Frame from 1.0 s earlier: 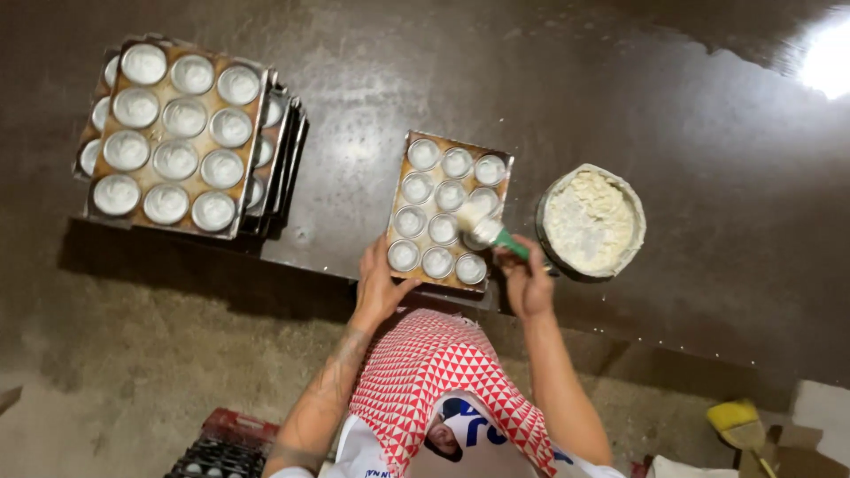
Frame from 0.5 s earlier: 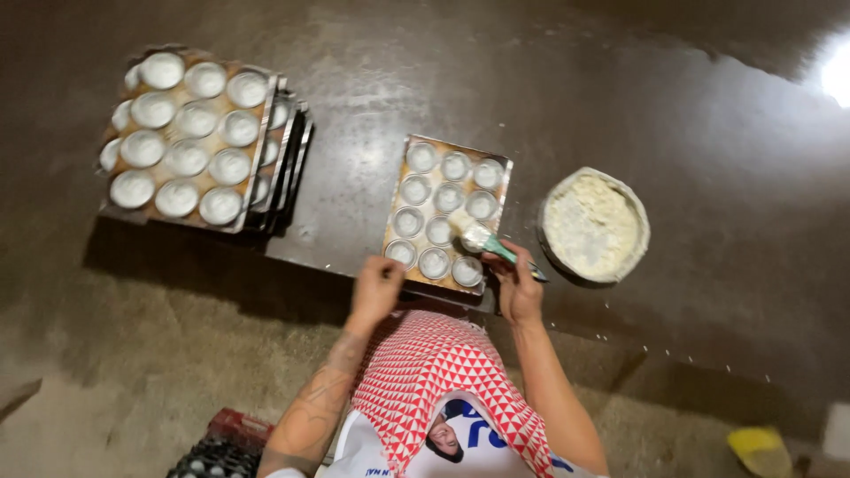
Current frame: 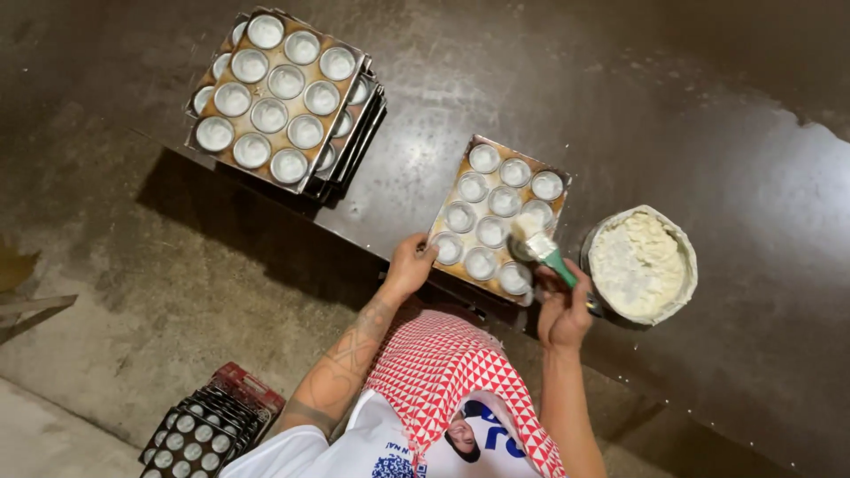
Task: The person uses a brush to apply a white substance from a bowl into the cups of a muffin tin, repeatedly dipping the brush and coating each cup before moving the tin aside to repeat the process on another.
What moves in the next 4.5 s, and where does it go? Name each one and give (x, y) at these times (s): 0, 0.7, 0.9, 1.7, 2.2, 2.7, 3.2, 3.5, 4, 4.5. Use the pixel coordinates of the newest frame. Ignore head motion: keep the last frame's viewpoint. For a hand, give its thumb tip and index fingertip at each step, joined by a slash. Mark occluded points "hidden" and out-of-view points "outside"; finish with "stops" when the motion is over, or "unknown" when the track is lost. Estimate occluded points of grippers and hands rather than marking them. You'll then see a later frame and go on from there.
green-handled pastry brush: (552, 260) (647, 283) (638, 280) (581, 298) (667, 290) (559, 312) (553, 303) (665, 305) (558, 300) (510, 281)
twelve-cup metal muffin tin: (499, 219) (298, 79) (279, 92) (294, 120) stops
left hand: (437, 246)/(433, 238) (339, 169)/(324, 151) (318, 161)/(305, 147) (297, 204)/(261, 188) (461, 305)/(437, 247) (467, 295)/(440, 236) (471, 296)/(444, 236) (466, 295)/(441, 237) stops
right hand: (587, 282)/(567, 261) (682, 323)/(666, 290) (672, 315)/(656, 286) (613, 320)/(592, 304) (674, 286)/(671, 289) (561, 344)/(559, 323) (590, 312)/(566, 304) (667, 312)/(668, 308) (570, 333)/(562, 306) (528, 268)/(512, 270)

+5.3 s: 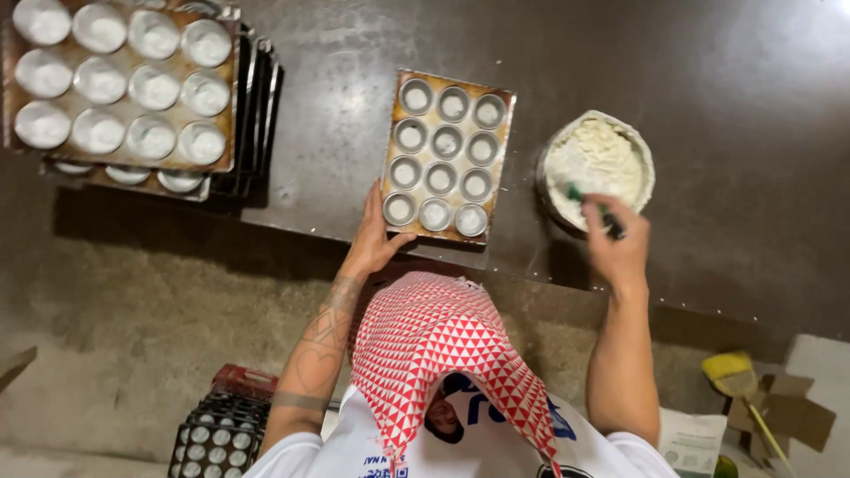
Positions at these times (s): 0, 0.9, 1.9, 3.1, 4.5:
green-handled pastry brush: (588, 204) (540, 196) (483, 191) (495, 205) (475, 205)
right hand: (588, 206)/(586, 201) (567, 209)/(555, 197) (489, 209)/(479, 197) (521, 244)/(499, 213) (496, 236)/(480, 210)

